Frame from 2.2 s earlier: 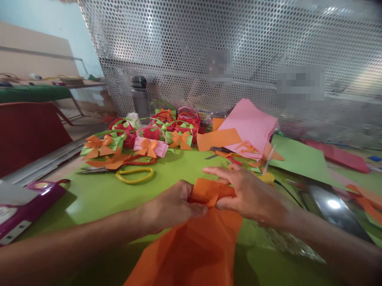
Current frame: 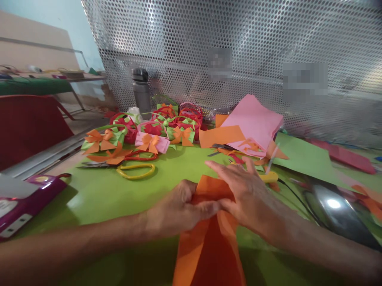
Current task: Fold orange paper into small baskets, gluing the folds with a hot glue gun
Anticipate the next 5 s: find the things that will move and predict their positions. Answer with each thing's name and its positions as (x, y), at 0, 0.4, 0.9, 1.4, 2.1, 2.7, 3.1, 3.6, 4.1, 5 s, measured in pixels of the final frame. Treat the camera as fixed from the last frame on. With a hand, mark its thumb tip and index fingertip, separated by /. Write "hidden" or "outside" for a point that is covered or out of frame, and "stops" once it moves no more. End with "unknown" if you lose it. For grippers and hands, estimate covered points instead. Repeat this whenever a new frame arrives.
folded orange paper sheet: (209, 236) (200, 237) (200, 239) (207, 232) (219, 227) (203, 229) (198, 233) (198, 227) (198, 229) (202, 230)
left hand: (222, 211)/(209, 221) (212, 210)/(205, 217) (208, 212)/(206, 220) (207, 203)/(199, 214) (206, 218)/(216, 220) (201, 205)/(206, 184) (199, 200)/(198, 190) (193, 195)/(194, 187) (195, 199)/(211, 201) (204, 195)/(210, 203)
right hand: (220, 196)/(205, 164) (222, 198)/(203, 164) (220, 202)/(200, 170) (226, 192)/(206, 161) (231, 186)/(212, 158) (232, 189)/(212, 158) (232, 193)/(208, 164) (233, 188)/(212, 158) (232, 193)/(208, 166) (231, 192)/(208, 166)

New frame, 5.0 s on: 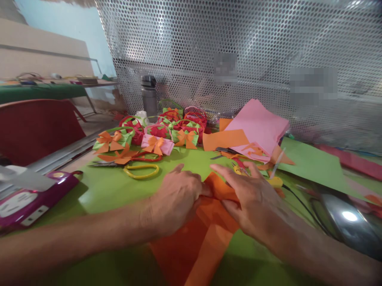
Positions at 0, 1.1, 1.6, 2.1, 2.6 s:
folded orange paper sheet: (202, 230) (198, 233) (207, 229) (203, 230) (216, 228)
left hand: (205, 197)/(211, 205) (201, 205)/(206, 209) (206, 202)/(202, 208) (208, 202)/(199, 212) (210, 217)/(225, 225)
right hand: (232, 194)/(210, 168) (230, 195)/(208, 167) (232, 186)/(213, 157) (229, 190)/(210, 161) (225, 191)/(216, 156)

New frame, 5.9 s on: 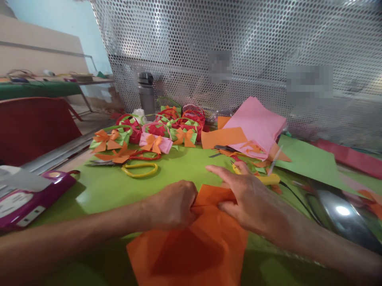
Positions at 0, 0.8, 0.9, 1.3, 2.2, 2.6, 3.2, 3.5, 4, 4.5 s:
folded orange paper sheet: (200, 238) (198, 216) (200, 211) (201, 210) (200, 212) (194, 199) (192, 212) (184, 207) (195, 207) (196, 217)
left hand: (193, 211)/(183, 209) (208, 178)/(211, 173) (206, 176)/(208, 174) (204, 175)/(212, 175) (206, 171)/(204, 168) (202, 164)/(200, 163) (207, 174)/(207, 165) (201, 165)/(201, 158) (204, 168)/(201, 169) (204, 175)/(205, 177)
right hand: (225, 200)/(205, 168) (226, 167)/(230, 145) (215, 184)/(230, 170) (219, 184)/(220, 182) (222, 177)/(224, 160) (220, 164)/(212, 161) unknown

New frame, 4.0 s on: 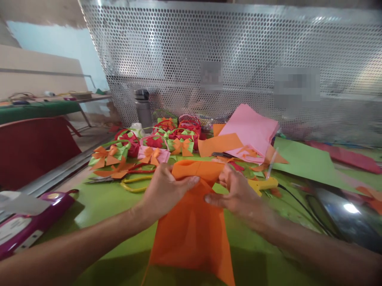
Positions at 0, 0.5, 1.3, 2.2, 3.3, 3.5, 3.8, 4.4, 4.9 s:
folded orange paper sheet: (194, 218) (196, 229) (200, 228) (208, 229) (204, 221) (205, 220) (205, 222) (205, 231) (209, 224)
left hand: (201, 179)/(199, 180) (201, 186)/(202, 188) (207, 190)/(209, 189) (201, 193)/(210, 193) (203, 190)/(209, 185) (202, 192)/(209, 188) (200, 193)/(207, 187) (197, 194)/(200, 195) (199, 198)/(204, 196)
right hand: (204, 194)/(207, 169) (215, 202)/(223, 205) (210, 199)/(195, 180) (215, 194)/(213, 201) unknown

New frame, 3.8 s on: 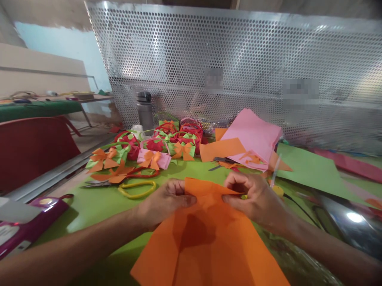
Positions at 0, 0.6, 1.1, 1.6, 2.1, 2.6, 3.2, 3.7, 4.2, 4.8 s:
folded orange paper sheet: (208, 236) (208, 247) (212, 239) (212, 239) (206, 242) (200, 241) (203, 232) (205, 237) stops
left hand: (202, 203)/(210, 197) (200, 205)/(203, 206) (202, 209)/(208, 207) (196, 221)/(210, 213) (208, 211)/(215, 201) (212, 204)/(214, 193) (207, 194)/(209, 186) (208, 201)/(206, 200) (207, 204)/(207, 200) (205, 204)/(208, 201)
right hand: (227, 197)/(231, 199) (228, 212)/(225, 216) (229, 206)/(219, 197) (229, 205)/(224, 203) (226, 207)/(219, 200) (220, 209)/(214, 197) (219, 205)/(218, 208) (217, 203)/(226, 215) (216, 205)/(221, 213) (211, 209)/(212, 212)

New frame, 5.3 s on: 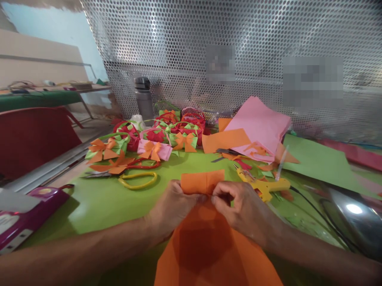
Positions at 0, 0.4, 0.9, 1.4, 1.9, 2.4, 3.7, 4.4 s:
folded orange paper sheet: (207, 234) (207, 235) (207, 235) (206, 235) (202, 226) (198, 213) (208, 228) (207, 231)
left hand: (208, 198)/(214, 192) (211, 197)/(214, 190) (215, 198)/(214, 193) (209, 196)/(210, 192) (205, 182)/(206, 178) (198, 174)/(195, 181) (209, 181)/(207, 177) (209, 190)/(212, 182)
right hand: (218, 198)/(220, 208) (217, 200)/(220, 210) (218, 201)/(221, 211) (217, 202)/(220, 212) (217, 197)/(210, 194) (217, 196)/(218, 197) (215, 192)/(205, 175) (209, 198)/(197, 187)

